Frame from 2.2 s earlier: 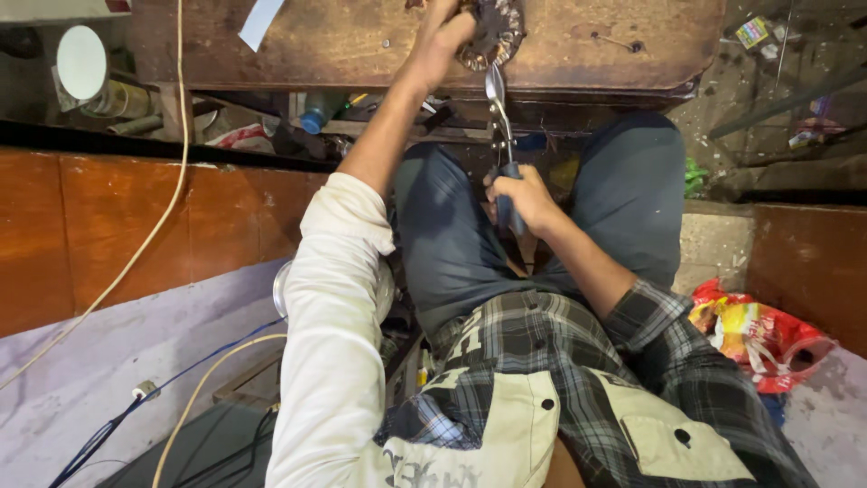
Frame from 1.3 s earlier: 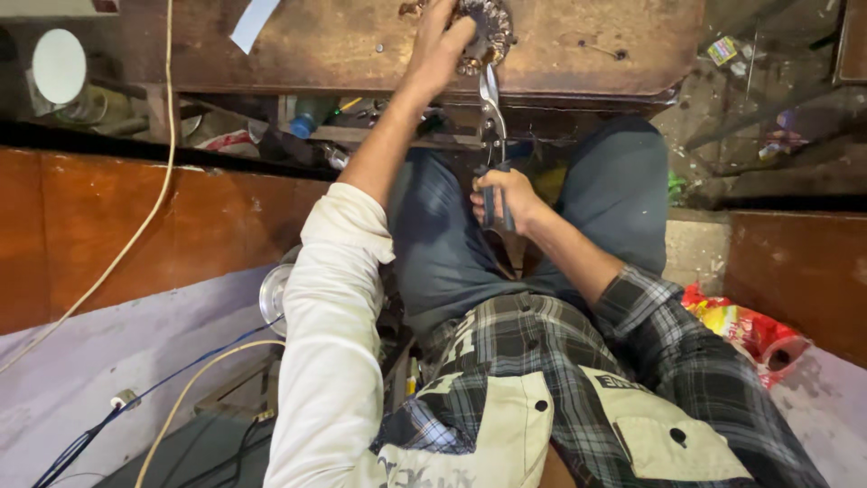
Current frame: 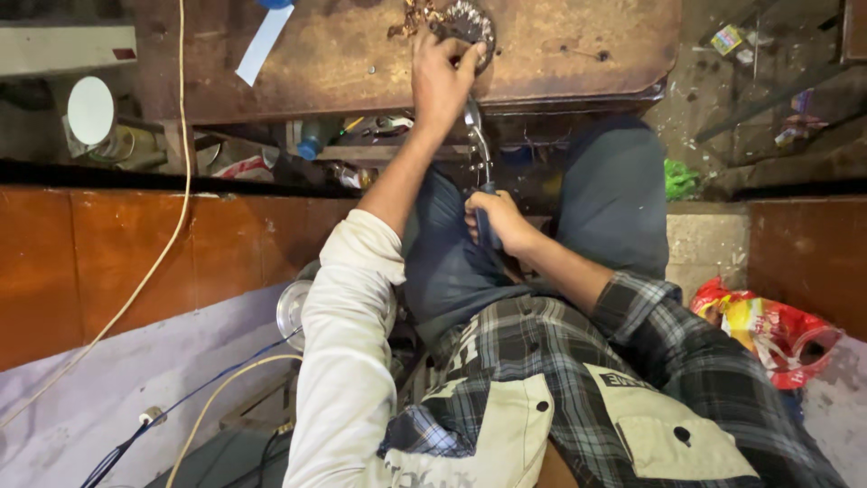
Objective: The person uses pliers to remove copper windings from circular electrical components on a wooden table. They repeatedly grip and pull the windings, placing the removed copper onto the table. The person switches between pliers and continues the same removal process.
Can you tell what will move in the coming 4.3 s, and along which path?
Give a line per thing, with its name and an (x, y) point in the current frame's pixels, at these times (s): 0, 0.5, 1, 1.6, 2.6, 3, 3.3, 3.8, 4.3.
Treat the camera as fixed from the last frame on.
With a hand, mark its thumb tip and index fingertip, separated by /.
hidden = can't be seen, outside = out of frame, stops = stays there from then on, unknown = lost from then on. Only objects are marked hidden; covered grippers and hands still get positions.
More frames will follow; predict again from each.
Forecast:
metal snips with gray handles: (482, 163) (476, 154) (479, 156) (477, 145) (476, 153) (476, 154) (476, 158) (483, 156) (492, 166)
round motor stator with copper windings: (465, 35) (463, 42) (465, 43) (462, 40) (462, 42) (461, 43) (459, 44) (458, 50) (466, 62)
left hand: (480, 48)/(469, 51) (477, 53)/(464, 54) (480, 60)/(466, 61) (475, 57)/(462, 55) (478, 59)/(464, 57) (472, 60)/(461, 59) (465, 59)/(459, 57) (464, 72)/(457, 66) (465, 86)/(464, 80)
right hand: (469, 201)/(471, 209) (475, 197)/(452, 198) (480, 186)/(449, 194) (477, 182)/(461, 187) (474, 198)/(452, 197) (475, 199)/(452, 199) (474, 198)/(455, 198) (480, 186)/(464, 196) (489, 194)/(475, 205)

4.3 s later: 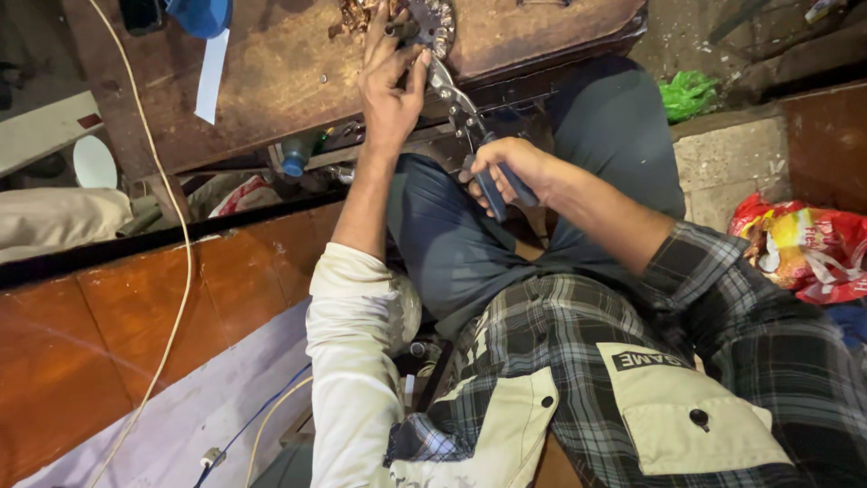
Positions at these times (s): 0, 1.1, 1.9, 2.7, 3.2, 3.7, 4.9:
metal snips with gray handles: (474, 133) (456, 133) (497, 124) (495, 123) (474, 128) (463, 119) (489, 108)
round motor stator with copper windings: (424, 24) (417, 26) (410, 14) (410, 14) (416, 8) outside (445, 19)
left hand: (423, 55)/(421, 48) (411, 48)/(404, 53) (341, 15)/(340, 16) outside outside outside outside
right hand: (477, 164)/(466, 178) (455, 169)/(444, 181) (496, 172)/(502, 168) (498, 172)/(499, 158) (486, 178)/(468, 169) (478, 160)/(446, 166) (484, 158)/(488, 164)

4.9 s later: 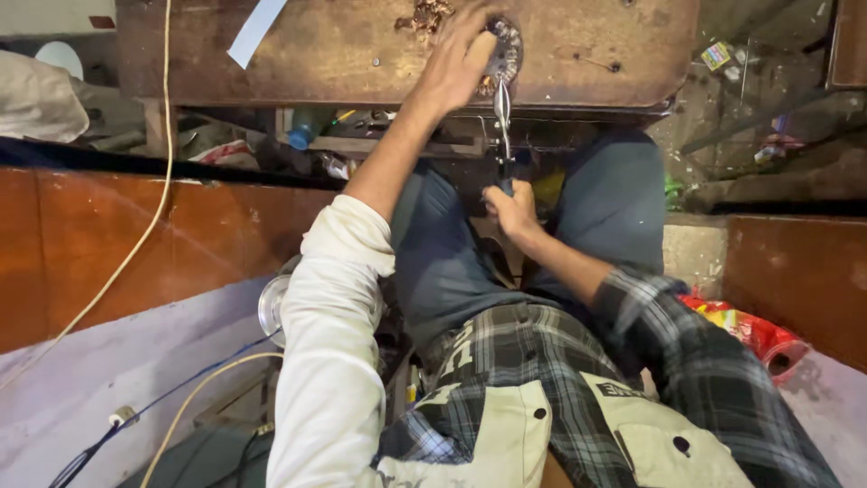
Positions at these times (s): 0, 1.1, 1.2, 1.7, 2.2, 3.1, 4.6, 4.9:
metal snips with gray handles: (504, 146) (489, 159) (490, 159) (502, 148) (490, 170) (492, 156) (486, 151) (485, 152)
round motor stator with copper windings: (497, 54) (496, 50) (496, 51) (499, 47) (497, 46) (495, 44) (480, 40) (481, 38)
left hand: (490, 30)/(495, 5) (490, 31)/(496, 8) (491, 30)/(494, 5) (494, 28)/outside (487, 20)/outside (488, 19)/outside (485, 47)/(475, 52) (484, 49)/(475, 56)
right hand: (487, 190)/(488, 196) (485, 204)/(462, 195) (487, 203)/(462, 193) (488, 184)/(487, 188) (491, 215)/(463, 204) (481, 194)/(470, 194) (485, 197)/(465, 187) (484, 190)/(461, 190)

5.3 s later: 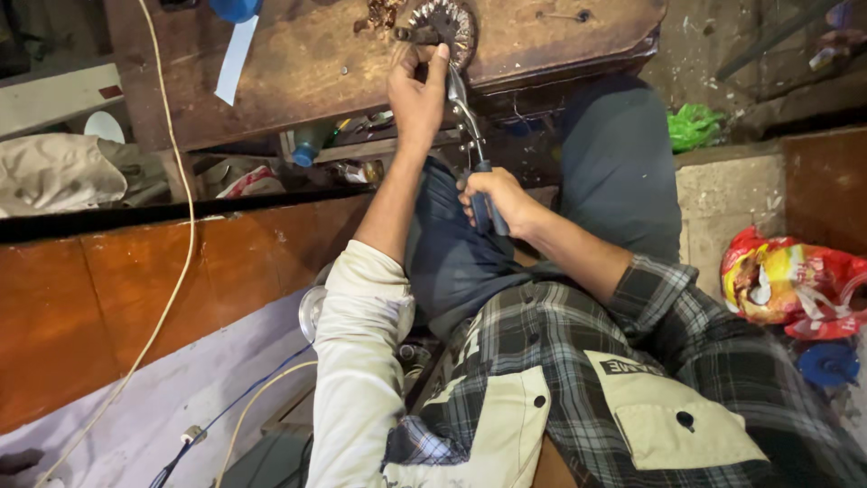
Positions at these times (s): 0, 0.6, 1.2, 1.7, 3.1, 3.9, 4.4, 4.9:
metal snips with gray handles: (473, 146) (470, 147) (459, 157) (469, 148) (483, 147) (512, 156) stops
left hand: (442, 50)/(437, 58) (441, 48)/(438, 50) (435, 45)/(434, 58) (438, 61)/(434, 57) (396, 49)/(398, 44) outside (437, 76)/outside (458, 59)/(391, 5)
right hand: (469, 190)/(461, 189) (460, 190)/(468, 199) (461, 194)/(437, 200) (468, 184)/(452, 191) (478, 192)/(472, 193) (507, 204)/(502, 196) (504, 202)/(501, 200) (504, 196)/(501, 201)

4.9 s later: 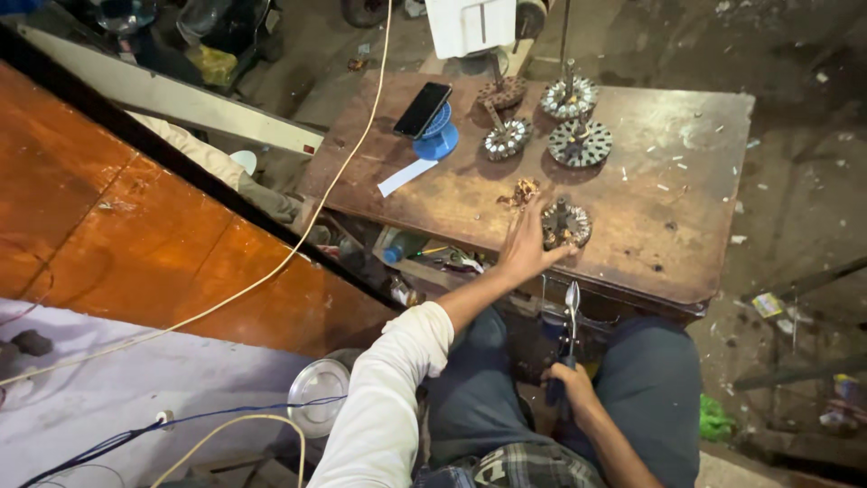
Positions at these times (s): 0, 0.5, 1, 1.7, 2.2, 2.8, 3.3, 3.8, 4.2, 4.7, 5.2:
metal snips with gray handles: (566, 342) (564, 345) (562, 337) (542, 318) (543, 315) (540, 315) (541, 316) (543, 324) (542, 307) stops
round motor stator with copper windings: (564, 228) (562, 233) (559, 228) (566, 238) (567, 242) (574, 237) (574, 239) (573, 242) (568, 239) (572, 242) (577, 239)
left hand: (572, 253)/(545, 203) (566, 261)/(570, 234) (568, 248)/(557, 232) (559, 245)/(560, 242) (562, 248)/(562, 245) (573, 256)/(567, 247) (567, 254)/(561, 249) stops
right hand: (551, 373)/(545, 377) (549, 370)/(544, 374) (548, 374)/(543, 373) (534, 356)/(512, 344) (537, 346)/(506, 334) (527, 339)/(507, 335) (518, 337)/(518, 344) (524, 347)/(515, 348) (523, 341)/(525, 355) (528, 346)/(507, 341) (528, 332)/(514, 332)

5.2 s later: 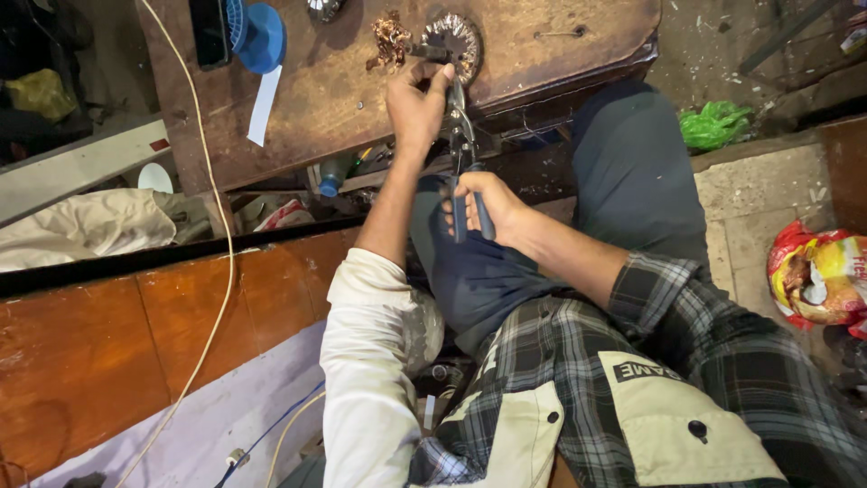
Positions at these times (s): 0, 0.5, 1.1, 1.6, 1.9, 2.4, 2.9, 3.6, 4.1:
metal snips with gray handles: (463, 156) (471, 152) (553, 179) (556, 174) (560, 169) (560, 168) (557, 172) (520, 180) (475, 157)
left hand: (449, 69)/(443, 70) (432, 69)/(430, 73) outside (383, 22)/(378, 12) (390, 37)/(371, 19) (469, 71)/(439, 49) (457, 84)/(446, 67) (475, 42)/(459, 52) (466, 28)/(454, 11)
right hand: (460, 189)/(449, 196) (463, 194)/(465, 202) (546, 219)/(540, 213) (550, 214)/(542, 210) (553, 211)/(548, 212) (557, 213)/(551, 212) (554, 213)/(546, 210) (526, 222)/(506, 210) (487, 202)/(462, 197)

